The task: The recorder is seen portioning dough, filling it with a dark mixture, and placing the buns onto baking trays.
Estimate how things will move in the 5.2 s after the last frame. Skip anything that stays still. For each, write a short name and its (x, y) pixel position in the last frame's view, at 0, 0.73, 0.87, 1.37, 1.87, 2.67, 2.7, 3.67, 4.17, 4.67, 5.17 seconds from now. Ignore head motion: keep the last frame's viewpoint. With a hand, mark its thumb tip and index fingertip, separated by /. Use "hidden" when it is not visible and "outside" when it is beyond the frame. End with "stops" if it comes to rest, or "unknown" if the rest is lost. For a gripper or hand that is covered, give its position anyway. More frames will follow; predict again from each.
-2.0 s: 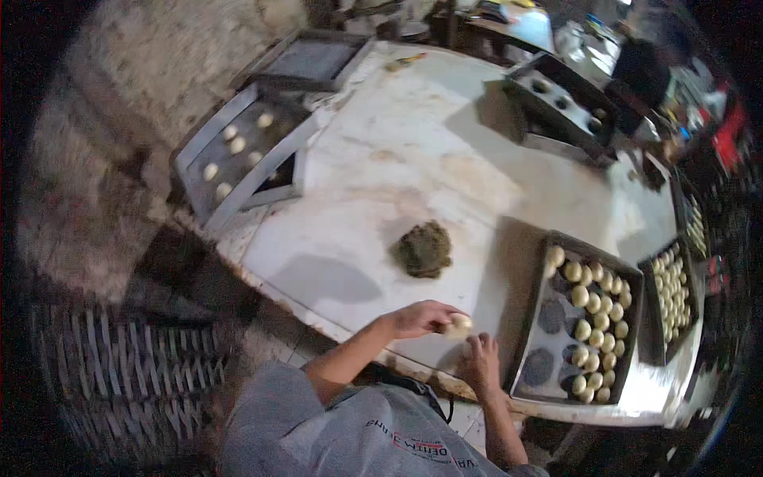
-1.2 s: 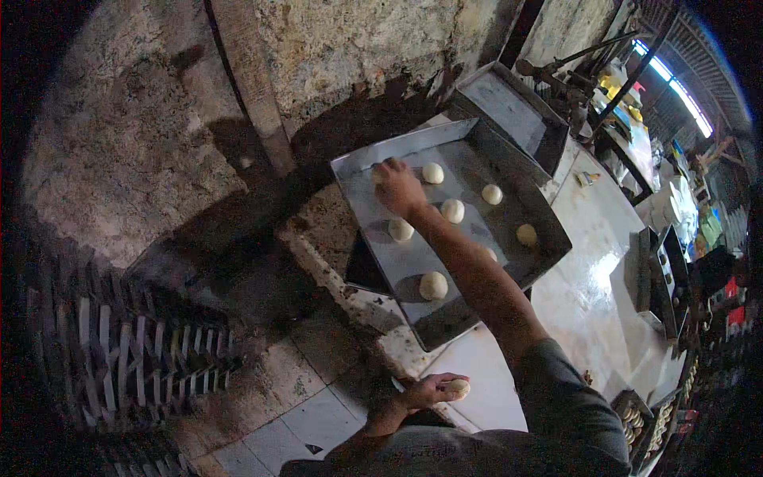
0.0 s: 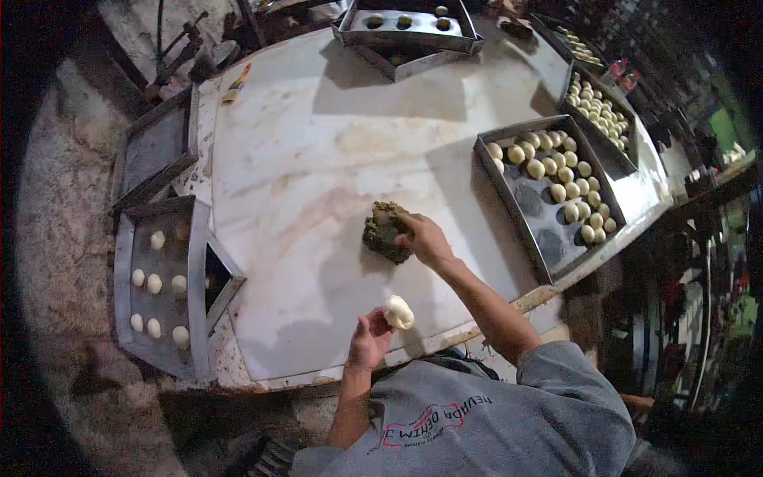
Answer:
pale dough ball: (398, 312) (359, 289) (364, 283) (384, 301) (460, 293) (425, 288) (426, 287) hidden hidden (360, 300) (142, 214)
pale dough ball: (571, 212) (571, 212) (571, 212) (571, 212) (571, 212) (571, 212) (571, 212) (571, 212) (561, 219) (319, 338) (263, 375)
pinch of dark filling: hidden (419, 227) (393, 262) (390, 297) hidden hidden hidden hidden hidden hidden hidden
left hand: (359, 319)/(391, 310) (350, 297)/(353, 282) (354, 290)/(360, 274) (376, 304)/(386, 285) (452, 294)/(461, 278) (432, 298)/(425, 274) (431, 299)/(419, 273) (564, 220)/(566, 204) (558, 229)/(559, 213) (305, 346)/(319, 325) (257, 393)/(258, 372)
right hand: (401, 238)/(400, 221) (420, 230)/(416, 226) (398, 266)/(394, 255) (399, 291)/(407, 276) (469, 291)/(476, 280) (439, 282)/(446, 272) (438, 279)/(445, 271) (460, 277)/(456, 269) (468, 276)/(469, 265) (363, 293)/(357, 288) (146, 222)/(141, 210)

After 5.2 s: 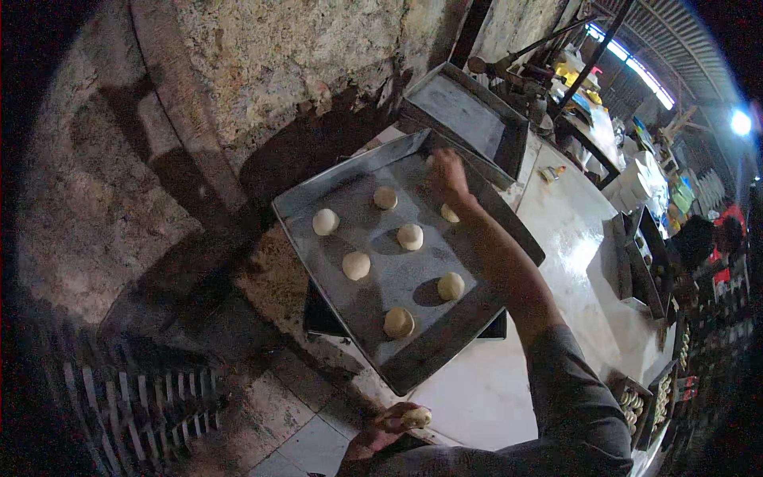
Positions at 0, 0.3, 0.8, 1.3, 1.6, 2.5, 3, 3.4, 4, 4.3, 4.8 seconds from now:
pale dough ball: (432, 162) (419, 183) stops
pale dough ball: (417, 417) (444, 417) (548, 430) (546, 443) (532, 438) (578, 421) (589, 444) (594, 456) (576, 452) (565, 441) (572, 448)
pinch of dark filling: hidden hidden hidden hidden (554, 367) (571, 422) hidden hidden hidden hidden hidden
left hand: (396, 427)/(410, 409) (443, 428)/(452, 409) (535, 432)/(543, 427) (533, 444)/(532, 436) (518, 443)/(516, 430) (557, 419)/(560, 410) (576, 445)/(580, 434) (579, 450)/(584, 446) (559, 443)/(564, 437) (550, 447)/(553, 428) (555, 432)/(550, 410)
right hand: (420, 169)/(425, 153) (474, 189)/(479, 177) (562, 424)/(551, 413) (562, 367)/(565, 357) (555, 371)/(553, 367) (573, 424)/(576, 416) (575, 445)/(580, 439) (579, 460)/(590, 454) (565, 452)/(571, 449) (551, 439)/(556, 436) (556, 442)/(570, 435)

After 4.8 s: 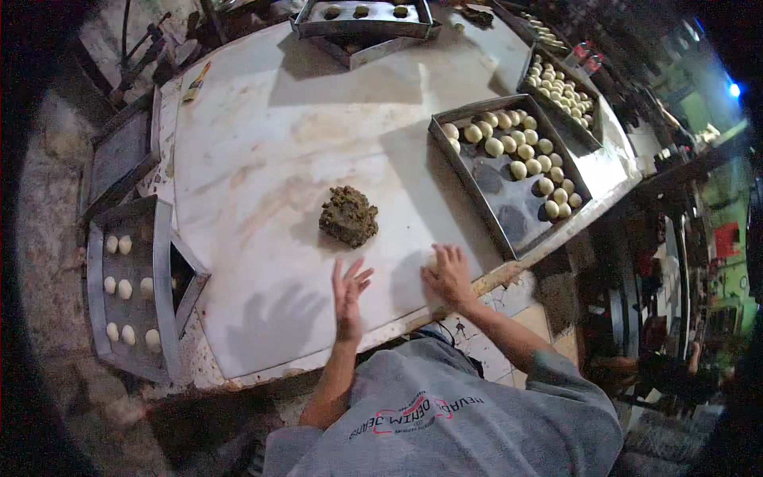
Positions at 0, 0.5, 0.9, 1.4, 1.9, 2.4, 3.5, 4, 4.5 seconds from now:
pale dough ball: (432, 267) (412, 268) (396, 269) (376, 270) stops
metal baking tray with spaced buns: (132, 287) (132, 287) (132, 287) (132, 287) (132, 287) (132, 287) (132, 287) (133, 290) (101, 285)
left hand: (352, 286)/(341, 258) (355, 263)/(346, 248) (327, 278)/(332, 264) (266, 326)/(275, 313) (273, 329)/(279, 314) (257, 346)/(267, 332) (244, 355)/(250, 338) (178, 335)/(166, 330) (90, 346)/(87, 342)
right hand: (429, 261)/(439, 240) (439, 255)/(436, 247) (437, 248)/(437, 234) (409, 230)/(418, 211) (385, 224)/(383, 217) (363, 234)/(368, 232) (348, 176)/(352, 167) (371, 198)/(372, 194) (338, 204)/(340, 200)

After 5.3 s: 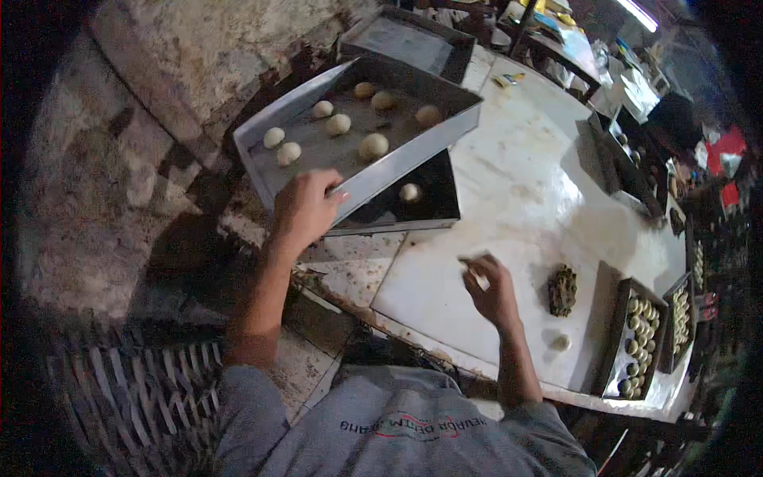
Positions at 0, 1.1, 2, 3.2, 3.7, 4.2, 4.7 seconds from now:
pale dough ball: (274, 137) hidden hidden hidden (261, 154) (261, 154) hidden
pale dough ball: (364, 89) hidden hidden hidden (344, 109) (344, 109) hidden
metal baking tray with spaced buns: (354, 135) hidden hidden (309, 179) stops
metal baking tray with dark round marks: hidden hidden hidden hidden outside (472, 244) (344, 128)
left hand: (347, 195)/(340, 187) outside outside outside (354, 473)/(358, 463) (268, 386)/(287, 384) (240, 243)/(261, 234)
right hand: (467, 276)/(464, 261) (370, 463)/(369, 462) outside unknown

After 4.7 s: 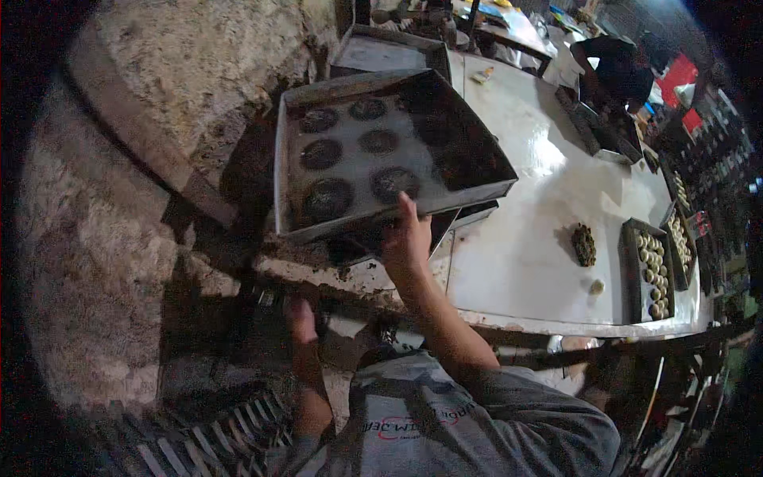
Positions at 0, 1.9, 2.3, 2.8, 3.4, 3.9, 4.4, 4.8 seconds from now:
left hand: (291, 288)/(308, 274) (212, 301)/(224, 282) (403, 331)/(422, 318) (585, 296)/(587, 297) (552, 292)/(542, 290) (560, 322)/(552, 323) stops
right hand: (400, 204)/(409, 195) (567, 250)/(569, 246) (576, 253)/(575, 244) (597, 276)/(593, 276) (667, 318)/(670, 306) (669, 301)/(668, 299) (664, 301)/(663, 297) (671, 307)/(669, 306)

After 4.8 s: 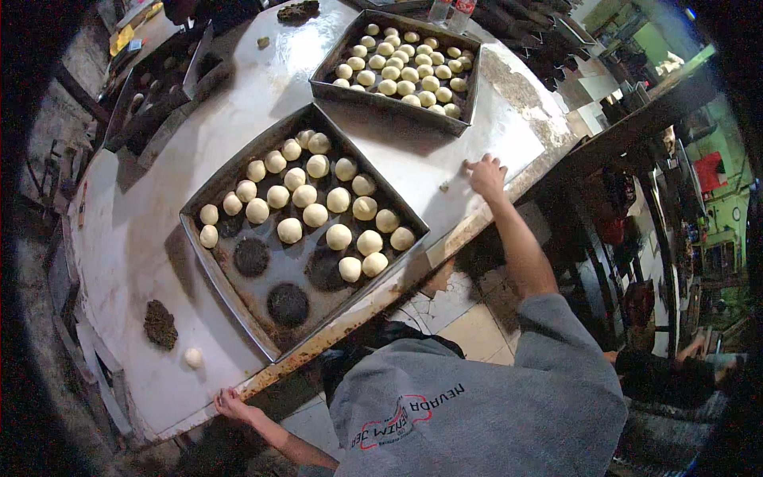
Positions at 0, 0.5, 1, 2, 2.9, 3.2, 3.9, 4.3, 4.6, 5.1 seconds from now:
pale dough ball: (193, 357) (193, 357) (193, 357) hidden (205, 352) (195, 345) (88, 383) (88, 384) hidden hidden
left hand: (221, 390)/(215, 394) (217, 393)/(210, 396) (179, 392)/(175, 389) (181, 383)/(183, 379) (167, 369)/(169, 366) (174, 383)/(177, 376) (149, 409)/(151, 400) (180, 389)/(181, 383) (236, 344)/(239, 337) (356, 257)/(358, 242)
right hand: (472, 172)/(469, 170) (482, 165)/(483, 157) (237, 348)/(235, 345) (182, 338)/(174, 323) (207, 359)/(204, 346) (192, 354)/(188, 332) (89, 385)/(78, 378) (209, 383)/(215, 379) (286, 393)/(288, 389) (438, 404)/(439, 399)

